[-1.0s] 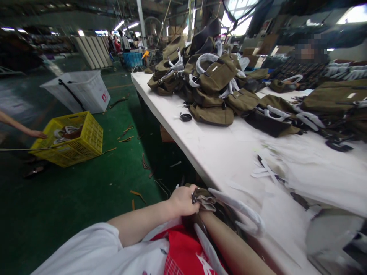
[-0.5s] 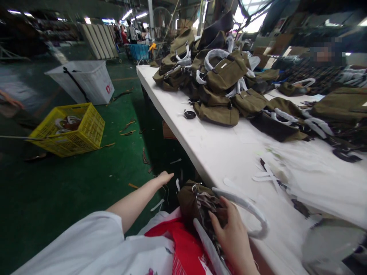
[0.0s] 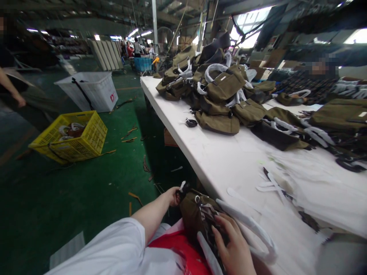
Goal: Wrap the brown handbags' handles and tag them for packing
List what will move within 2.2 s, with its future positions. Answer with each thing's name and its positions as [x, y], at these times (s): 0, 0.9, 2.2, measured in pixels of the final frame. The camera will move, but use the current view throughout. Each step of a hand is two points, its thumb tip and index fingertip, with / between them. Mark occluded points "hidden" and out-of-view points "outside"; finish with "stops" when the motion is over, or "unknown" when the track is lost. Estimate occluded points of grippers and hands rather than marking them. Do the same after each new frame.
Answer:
olive-brown handbag with white-wrapped handles: [205, 223] [212, 232] [218, 241]
coiled black strap: [182, 191] [219, 185] [226, 205]
left hand: [183, 184]/[184, 188] [214, 183]/[213, 185] [232, 197]/[224, 207]
right hand: [216, 227]/[214, 218] [224, 214]/[222, 199] [235, 209]/[223, 192]

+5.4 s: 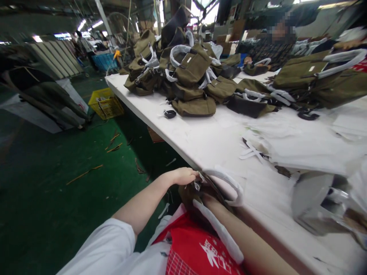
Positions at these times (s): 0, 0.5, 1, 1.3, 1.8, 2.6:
olive-brown handbag with white-wrapped handles: [205, 199] [204, 198] [206, 198] [204, 197] [206, 197] [216, 204]
left hand: [194, 177]/[200, 180] [189, 187]/[194, 179] [193, 184]/[197, 179] [189, 183]/[192, 178] [199, 175]/[202, 173] [207, 190]/[208, 187]

